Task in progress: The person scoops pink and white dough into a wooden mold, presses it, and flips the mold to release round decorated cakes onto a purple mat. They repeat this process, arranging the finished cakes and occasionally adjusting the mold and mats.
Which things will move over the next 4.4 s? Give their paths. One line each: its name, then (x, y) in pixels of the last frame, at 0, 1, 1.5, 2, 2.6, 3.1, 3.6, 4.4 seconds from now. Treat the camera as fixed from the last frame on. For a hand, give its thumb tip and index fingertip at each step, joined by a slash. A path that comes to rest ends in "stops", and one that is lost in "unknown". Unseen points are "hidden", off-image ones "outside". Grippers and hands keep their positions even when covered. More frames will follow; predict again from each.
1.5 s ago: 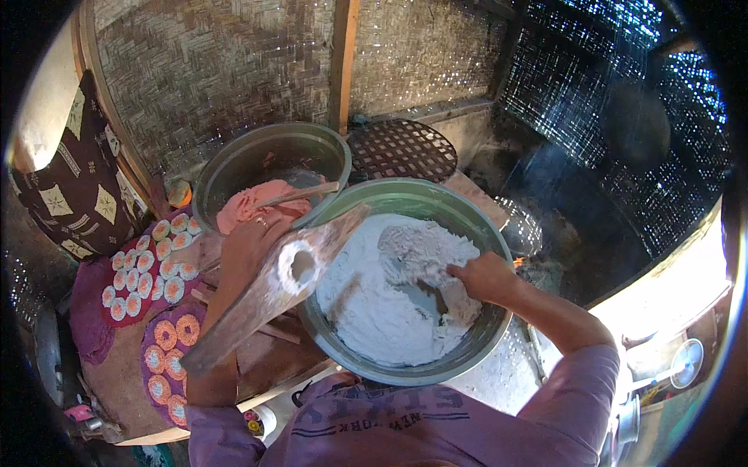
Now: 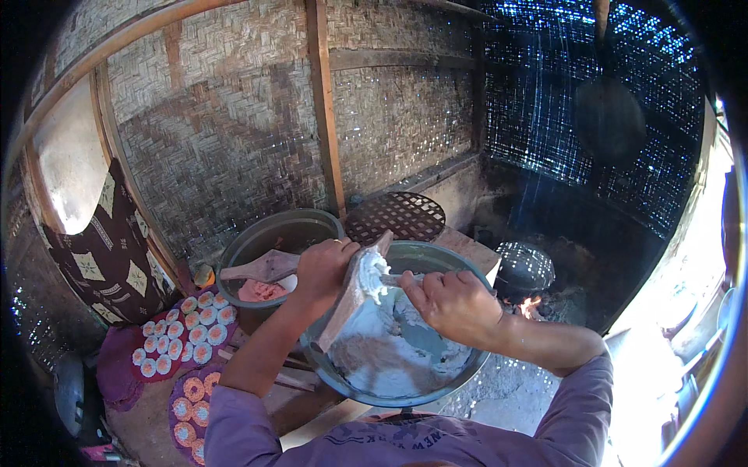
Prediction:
wooden press mold with green can: (358, 286) (285, 248) (327, 242) (303, 225) (219, 290) (185, 404) (178, 433) (153, 432)
wooden press plunger with white piston: hidden hidden hidden hidden (326, 382) (215, 379) (139, 417) (137, 410)
dough spatula coated in white dough: (389, 279) (384, 218) (393, 225) (410, 293) (424, 354) stops
left hand: (355, 265)/(357, 250) (323, 233)/(311, 220) (349, 225)/(337, 205) (318, 219)/(309, 199) (221, 307)/(230, 310) (190, 398)/(186, 381) (195, 464)/(203, 445) (174, 462)/(179, 462)
right hand: (431, 296)/(409, 282) (455, 269)/(442, 232) (432, 274)/(425, 246) (446, 315)/(442, 302) (354, 334)/(301, 359) (206, 358)/(210, 344) (155, 455)/(138, 406) (155, 452)/(147, 411)

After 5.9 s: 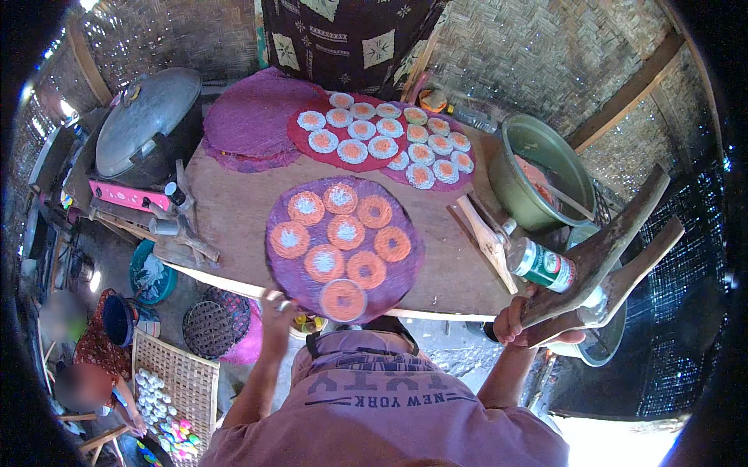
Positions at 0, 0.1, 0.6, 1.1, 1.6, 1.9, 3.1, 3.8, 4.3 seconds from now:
wooden press mold with green can: (584, 259) (578, 255) (430, 250) (333, 234) (315, 241) (314, 245) (262, 228) (364, 246) (383, 214)
wooden press plunger with white piston: (610, 290) (608, 284) (489, 244) (357, 205) (317, 224) (314, 231) (268, 211) (368, 233) (392, 199)
round purple mat with orange cakes: (344, 249) (329, 247) (332, 237) stops
left hand: (292, 303)/(280, 288) (268, 289)/(258, 270) (297, 180)/(284, 149) (243, 157)/(291, 139) (237, 192)/(256, 189) (239, 196)/(259, 194) (178, 171)/(212, 174) (290, 196)/(312, 201) (310, 147)/(332, 157)
right hand: (590, 340)/(539, 286) (587, 336)/(532, 282) (520, 293)/(434, 285) (401, 205)/(377, 258) (351, 216)/(357, 248) (352, 228)/(361, 263) (318, 216)/(306, 242) (403, 235)/(420, 274) (425, 200)/(426, 240)

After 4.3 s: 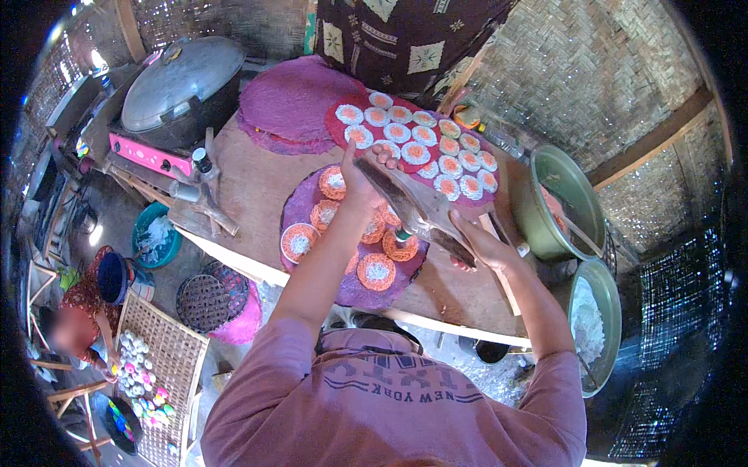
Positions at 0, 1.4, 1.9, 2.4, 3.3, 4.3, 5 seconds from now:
wooden press mold with green can: (411, 217) (475, 258) (471, 267) stops
wooden press plunger with white piston: (425, 204) (462, 259) (459, 276) stops
white ring mold: (300, 243) (303, 243) (330, 243) (514, 292) (523, 309) stops
left hand: (351, 140)/(372, 153) (310, 266)/(294, 216) (341, 275)/(317, 218) (344, 272)/(341, 232) (281, 233)/(274, 217) (315, 387)/(312, 384) (284, 459)/(284, 461)
right hand: (455, 211)/(448, 249) (468, 294)/(499, 288) (461, 287)/(489, 274) (518, 300)/(523, 292) (423, 288)/(424, 278) (380, 362)/(372, 354) (388, 394)/(393, 395)

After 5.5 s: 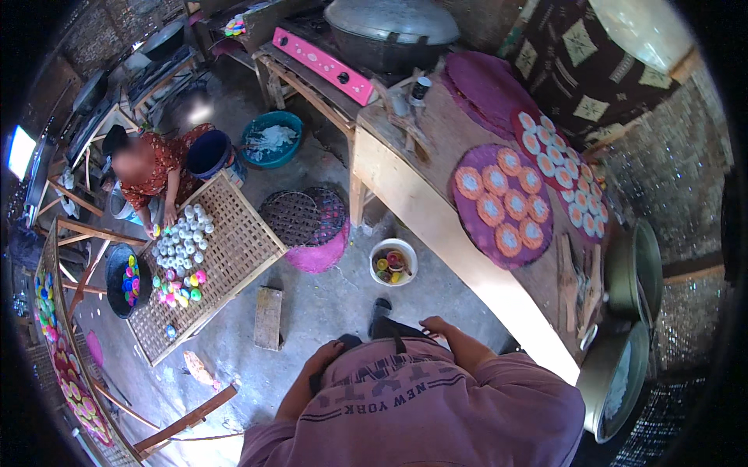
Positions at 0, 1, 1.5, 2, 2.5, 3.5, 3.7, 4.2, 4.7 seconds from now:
dark round woven bamboo tray: (316, 216) (316, 216) (315, 207) (333, 226) (332, 224) (345, 142) (348, 134) (353, 177) (309, 176)
dark round woven bamboo tray: (290, 219) (290, 219) (290, 219) (290, 219) (291, 222) (270, 123) (295, 119) (353, 181) (312, 180)
left hand: (344, 344)/(341, 344) (318, 312)/(311, 302) (320, 303)/(314, 300) (309, 264)/(311, 266) (298, 253)/(298, 260) (241, 186)/(247, 177) (234, 195)/(237, 177) (264, 197)/(272, 195) (230, 209)/(245, 202)
right hand: (419, 323)/(420, 326) (335, 247)/(335, 248) (330, 226)/(335, 225) (349, 256)/(352, 259) (347, 258)/(351, 260) (362, 213)/(366, 207) (368, 211)/(373, 201) (401, 262)/(405, 245) (361, 250)/(367, 231)

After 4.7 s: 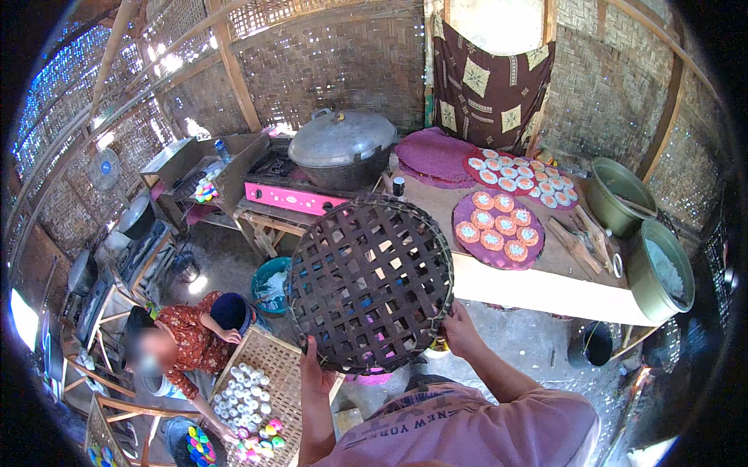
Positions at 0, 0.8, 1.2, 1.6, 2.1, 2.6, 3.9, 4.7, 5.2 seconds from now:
dark round woven bamboo tray: (373, 280) (354, 306) (381, 328) (333, 333) (292, 368) (268, 388) hidden hidden hidden
dark round woven bamboo tray: (369, 286) (349, 310) (371, 327) (336, 325) (307, 349) (277, 369) (362, 350) (305, 257) (352, 165)
gray wooden dough press with metal cylinder: (395, 187) (395, 187) (395, 187) (395, 187) (395, 205) (416, 338) (355, 344) stops
white plastic bucket: (440, 335) (440, 335) (440, 335) (440, 335) (440, 335) (440, 335) (443, 344) (515, 359) (526, 370)
left hand: (311, 337)/(317, 329) (291, 357)/(304, 345) (304, 364)/(319, 356) (281, 375)/(292, 365) (273, 426)/(276, 412) (253, 441)/(256, 430) (289, 379)/(292, 377) (255, 312)/(262, 303) (297, 204)/(308, 199)
right hand: (432, 311)/(427, 298) (423, 270)/(419, 260) (461, 258)/(457, 256) (442, 216)/(444, 213) (410, 226)/(415, 223) (429, 359)/(443, 363) (448, 354)/(444, 361) (523, 372)/(524, 371) (518, 392)/(522, 394)

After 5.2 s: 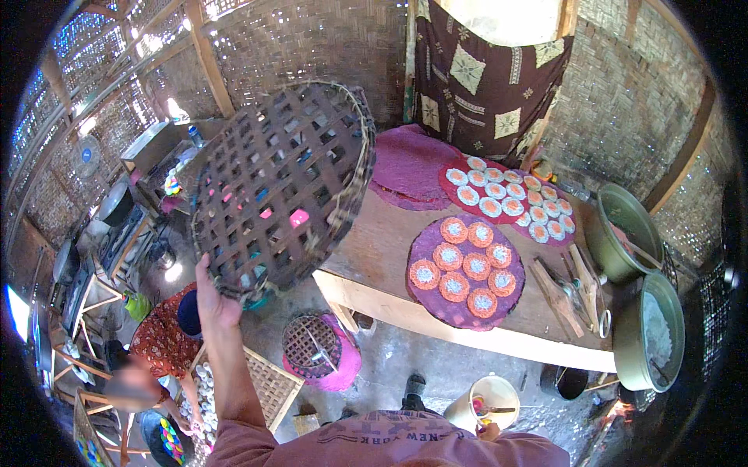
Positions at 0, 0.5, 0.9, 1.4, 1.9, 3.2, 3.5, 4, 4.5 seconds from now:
dark round woven bamboo tray: (283, 189) (330, 222) (342, 256) (343, 254) (349, 256) (351, 251) stops
white plastic bucket: (486, 406) (484, 404) (541, 404) (629, 325) (583, 325) (581, 313) stops
left hand: (203, 254)/(220, 243) (274, 259)/(281, 253) (290, 293)/(303, 285) (309, 296)/(300, 288) (312, 300)/(294, 301) (370, 314)/(373, 297) (372, 317)/(373, 300) (319, 308)/(316, 296) (318, 308)/(316, 293)
right hand: (474, 428)/(477, 430) (487, 422)/(486, 423) (569, 428)/(564, 429) (666, 346)/(660, 349) (638, 323)/(637, 324) (497, 322)/(488, 323) (470, 318)/(474, 316) (437, 292)/(441, 287) (438, 297)/(438, 289)

